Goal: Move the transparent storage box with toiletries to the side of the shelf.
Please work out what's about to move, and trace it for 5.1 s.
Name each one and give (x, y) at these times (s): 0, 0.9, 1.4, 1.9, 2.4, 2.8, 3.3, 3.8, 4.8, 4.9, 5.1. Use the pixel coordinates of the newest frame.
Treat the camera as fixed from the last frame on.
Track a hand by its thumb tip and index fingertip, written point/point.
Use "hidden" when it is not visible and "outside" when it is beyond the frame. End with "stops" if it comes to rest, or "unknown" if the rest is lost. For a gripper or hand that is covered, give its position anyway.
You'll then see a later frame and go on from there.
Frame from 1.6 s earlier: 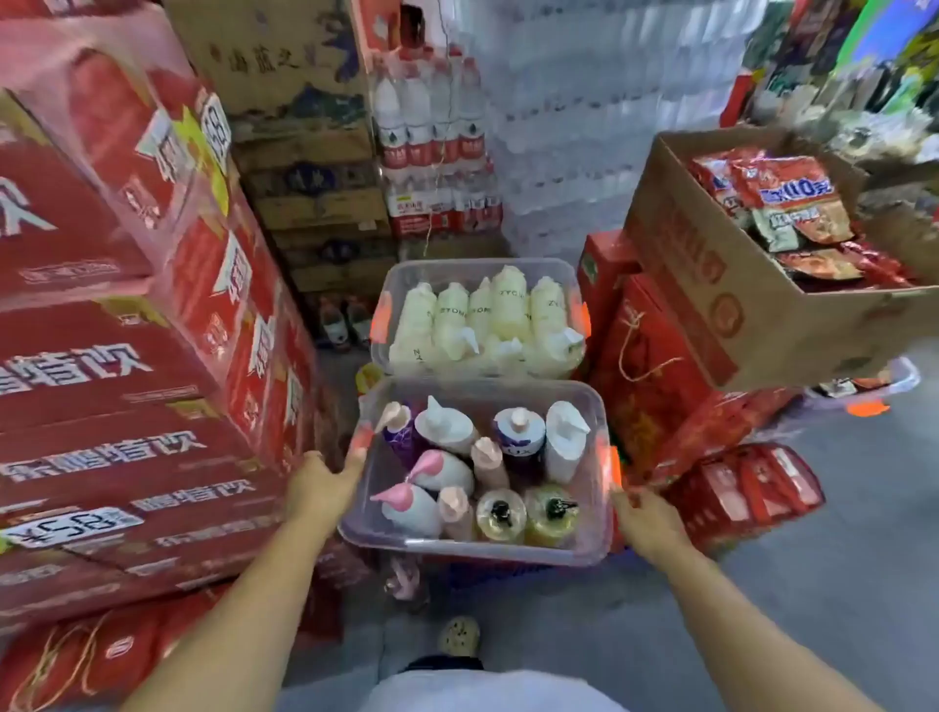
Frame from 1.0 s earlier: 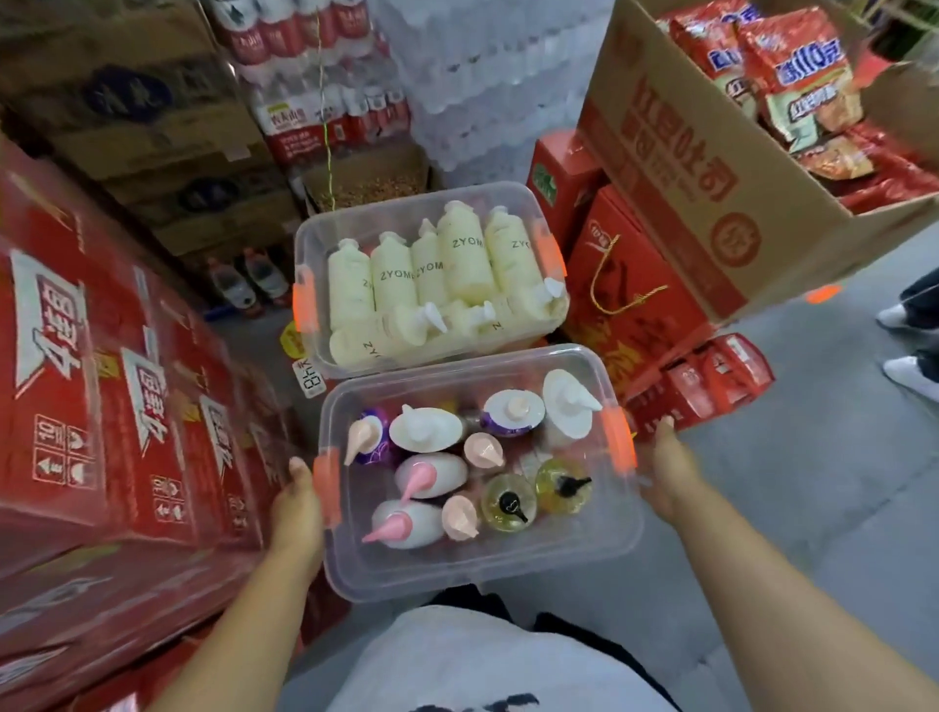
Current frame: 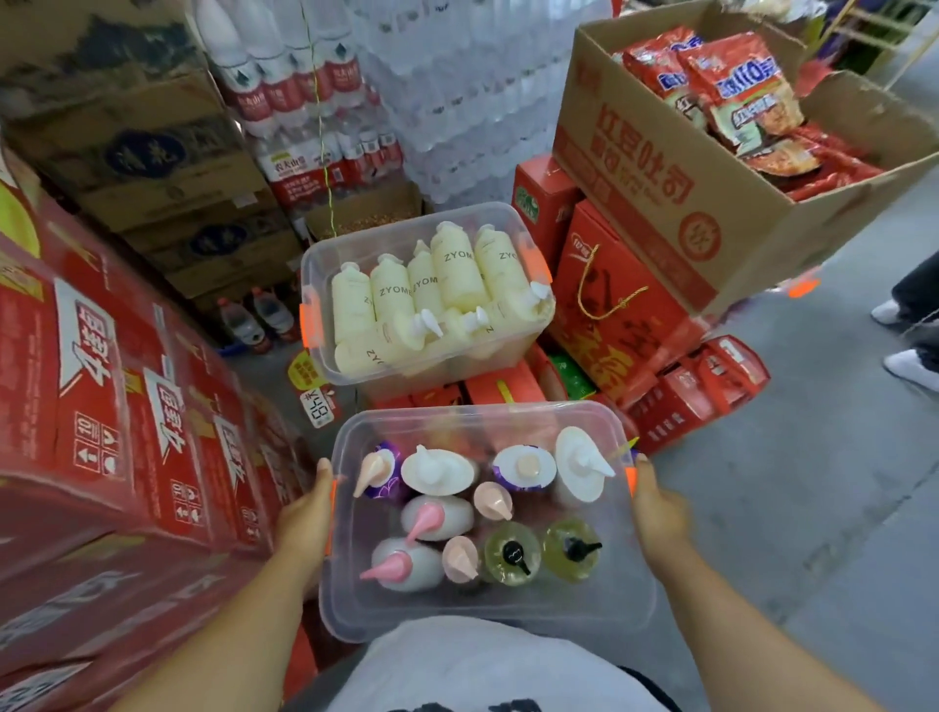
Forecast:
clear storage box of assorted toiletries: (486, 521) outside outside outside hidden hidden hidden hidden hidden hidden hidden
white LUX bottle with purple flowers: (524, 470) outside outside hidden hidden hidden hidden hidden hidden hidden hidden
purple LUX pump bottle: (380, 473) outside outside outside hidden hidden hidden hidden hidden hidden hidden
left hand: (328, 456)/(346, 493) outside outside outside unknown
right hand: (640, 456)/(620, 503) outside outside outside unknown

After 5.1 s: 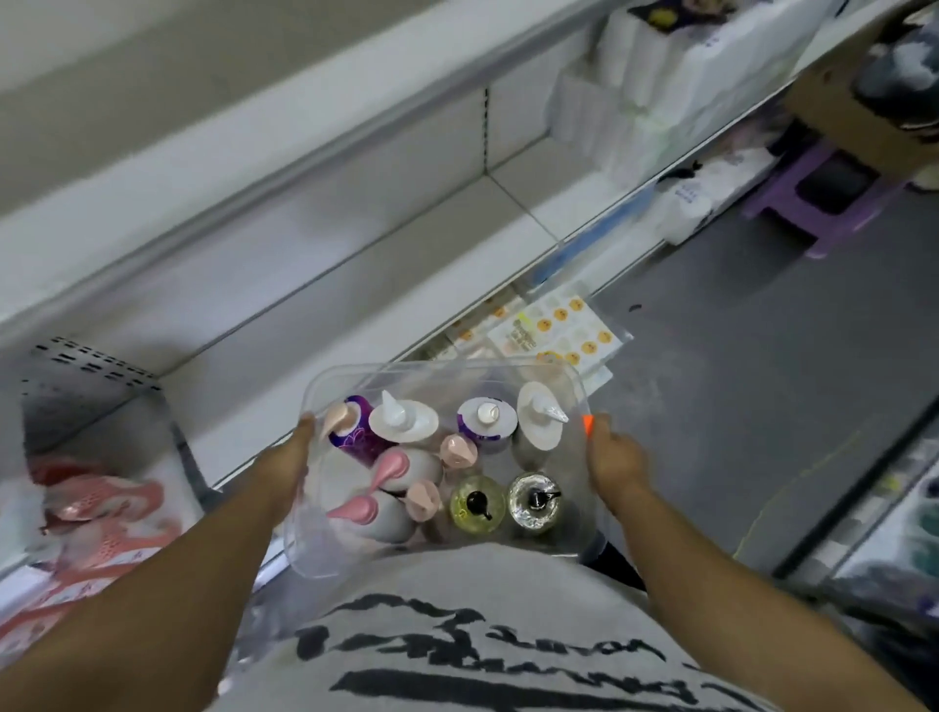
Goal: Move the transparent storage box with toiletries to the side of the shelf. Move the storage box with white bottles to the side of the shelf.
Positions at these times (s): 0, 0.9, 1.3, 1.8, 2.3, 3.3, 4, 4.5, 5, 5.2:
clear storage box of assorted toiletries: (445, 467) (610, 277) (600, 268) (608, 262) (607, 275) hidden hidden hidden hidden hidden
white LUX bottle with purple flowers: (486, 421) (622, 240) (603, 229) (615, 226) (604, 243) hidden hidden hidden hidden hidden
purple LUX pump bottle: (354, 427) (541, 296) (539, 289) (545, 284) (544, 296) hidden hidden hidden hidden hidden
left hand: (304, 408)/(314, 457) (522, 304)/(512, 350) (531, 286)/(518, 328) (554, 315)/(528, 326) (511, 396)/(482, 375) outside unknown
right hand: (602, 411)/(587, 447) (667, 225)/(673, 265) (639, 223)/(637, 247) (639, 298)/(634, 296) (573, 350)/(563, 328) outside unknown

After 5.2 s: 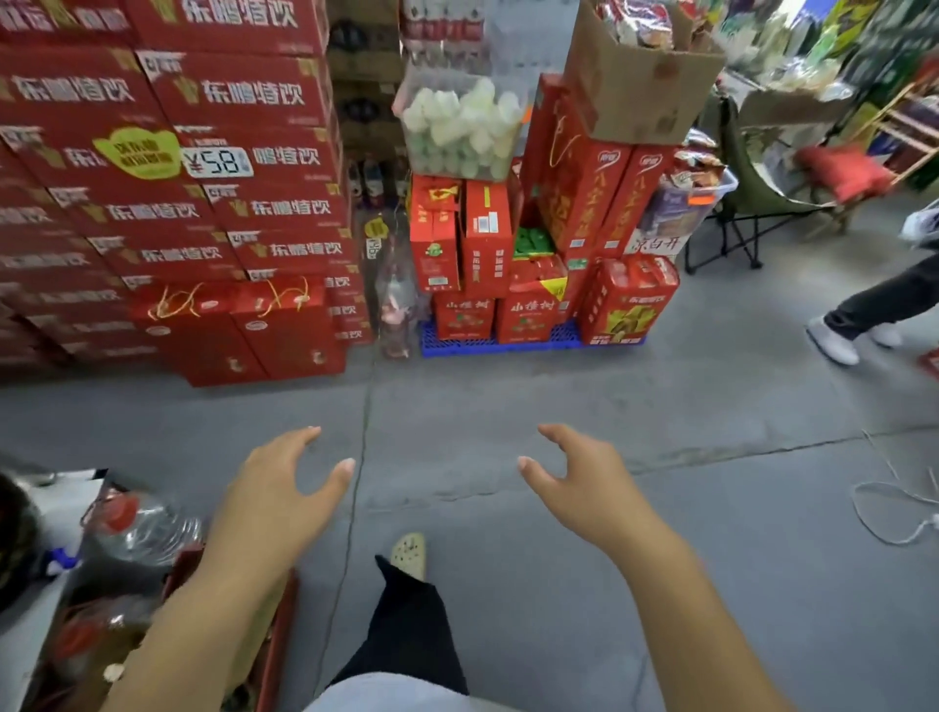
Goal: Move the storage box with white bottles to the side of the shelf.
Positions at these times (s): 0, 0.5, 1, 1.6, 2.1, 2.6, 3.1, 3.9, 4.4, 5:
clear storage box of white ZYOME bottles: (461, 125) (461, 125) (461, 125) (461, 125) (463, 123) (462, 124) (461, 128) (479, 220) (559, 337) (601, 402)
left hand: (349, 459)/(319, 422) (400, 197)/(387, 186) (432, 124)/(412, 123) (421, 87)/(406, 91) (407, 72)/(394, 105) (404, 73)/(405, 98) (411, 62)/(402, 87) (460, 132)/(439, 162) (620, 242)/(595, 257) (734, 386)/(707, 368)
right hand: (524, 454)/(540, 420) (505, 239)/(518, 234) (521, 134)/(526, 134) (521, 119)/(530, 128) (525, 100)/(537, 119) (529, 90)/(522, 108) (524, 93)/(522, 117) (564, 214)/(542, 233) (584, 384)/(554, 411) (541, 436)/(520, 411)

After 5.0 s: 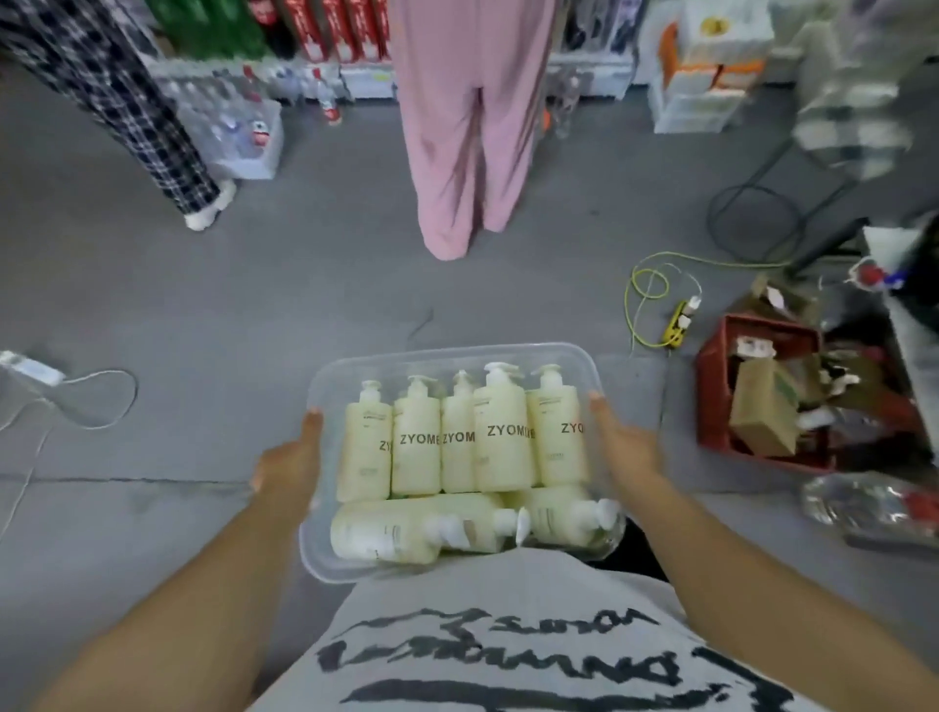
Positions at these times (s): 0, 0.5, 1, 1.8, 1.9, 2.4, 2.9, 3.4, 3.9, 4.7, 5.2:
clear storage box of white ZYOME bottles: (459, 462) (532, 368) (621, 252) (658, 126) (677, 104) (715, 63) (694, 27) (715, 17) (778, 5) (734, 47) (712, 40)
left hand: (318, 407)/(308, 466) (439, 274)/(426, 330) (568, 116)/(548, 169) outside/(604, 18) outside outside outside outside outside outside outside
right hand: (593, 390)/(595, 445) (686, 294)/(675, 355) (806, 181)/(775, 232) (832, 9)/(794, 68) outside/(822, 31) outside/(852, 1) outside outside outside outside outside

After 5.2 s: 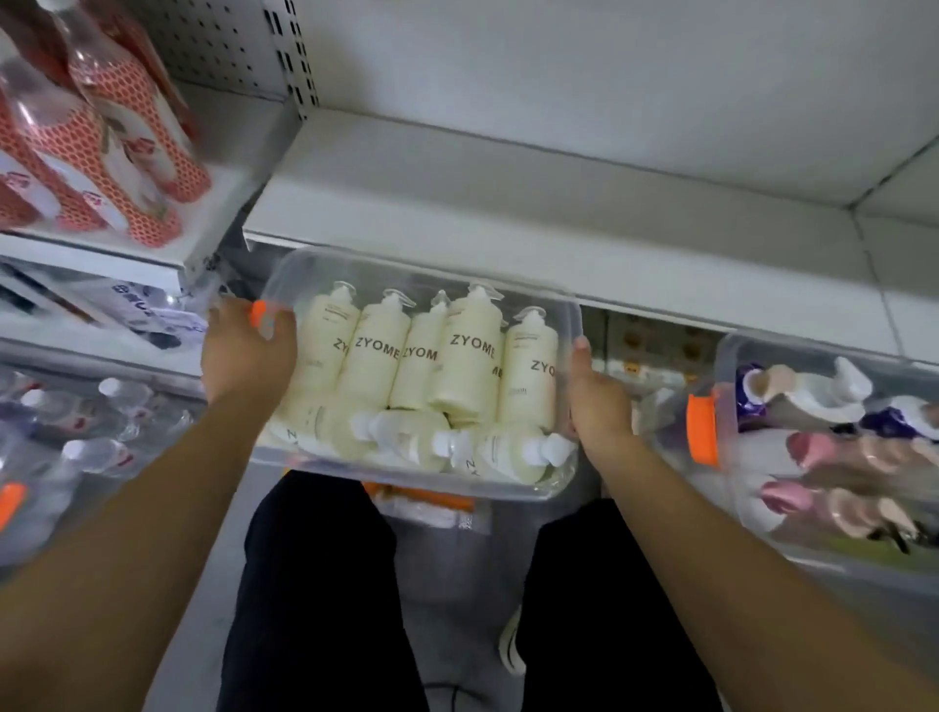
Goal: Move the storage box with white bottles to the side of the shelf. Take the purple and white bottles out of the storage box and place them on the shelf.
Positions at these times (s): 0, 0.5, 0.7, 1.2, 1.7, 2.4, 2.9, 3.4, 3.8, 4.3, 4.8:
clear storage box of white ZYOME bottles: (418, 377) (397, 340) stops
white LUX bottle with purple flowers: (898, 421) (898, 421) (898, 421) (898, 421) (898, 421) outside outside outside outside outside outside
left hand: (283, 313)/(258, 321) (418, 456)/(396, 421) (559, 508)/(527, 466) (843, 483)/(794, 493) (914, 349)/(862, 350) outside/(931, 382) outside outside (889, 342)/(836, 319) (861, 354)/(833, 315) (867, 348)/(826, 320)
right hand: (584, 338)/(562, 398) (669, 506)/(634, 539) (775, 589)/(751, 622) outside outside outside outside outside outside outside outside

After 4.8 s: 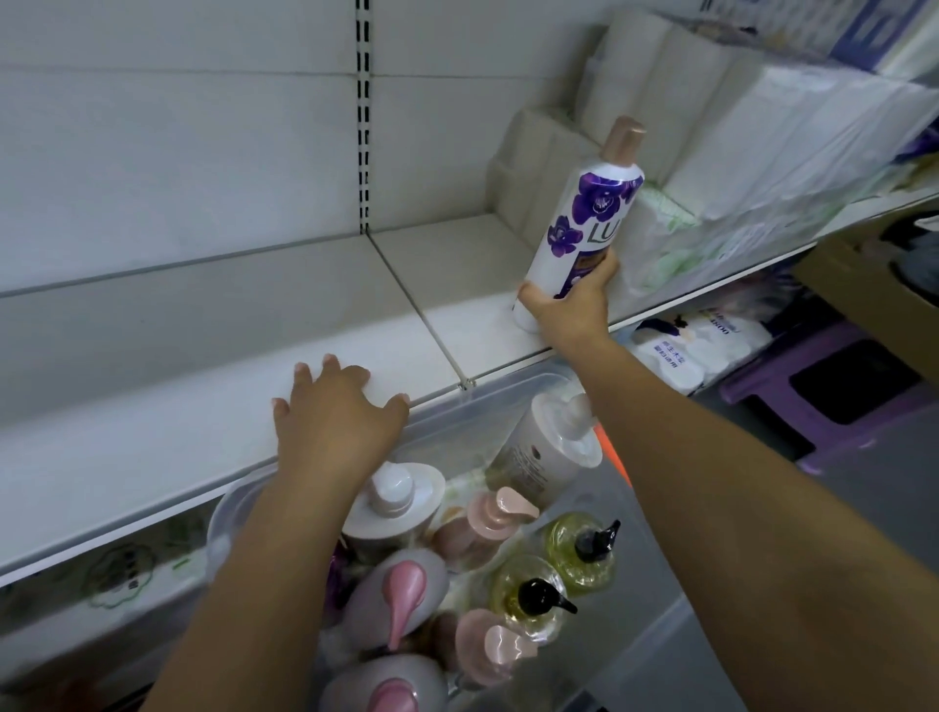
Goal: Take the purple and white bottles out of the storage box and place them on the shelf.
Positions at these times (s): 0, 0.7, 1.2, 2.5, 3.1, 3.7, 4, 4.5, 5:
purple LUX pump bottle: (337, 573) (337, 573) (337, 573) (437, 434) (576, 285) (498, 271) (499, 261) stops
left hand: (400, 392)/(362, 371) (333, 402)/(320, 386) (230, 481)/(230, 472) (395, 534)/(393, 464) (381, 384)/(349, 370) (381, 384)/(345, 357) (380, 378)/(346, 359) (380, 381)/(346, 359) (371, 399)/(345, 381)
right hand: (520, 286)/(593, 247) (458, 395)/(483, 372) (286, 640)/(307, 481) (524, 361)/(511, 373) (512, 291)/(590, 263) (441, 289)/(529, 230) (433, 330)/(529, 268) (444, 333)/(522, 286) (470, 354)/(515, 321)

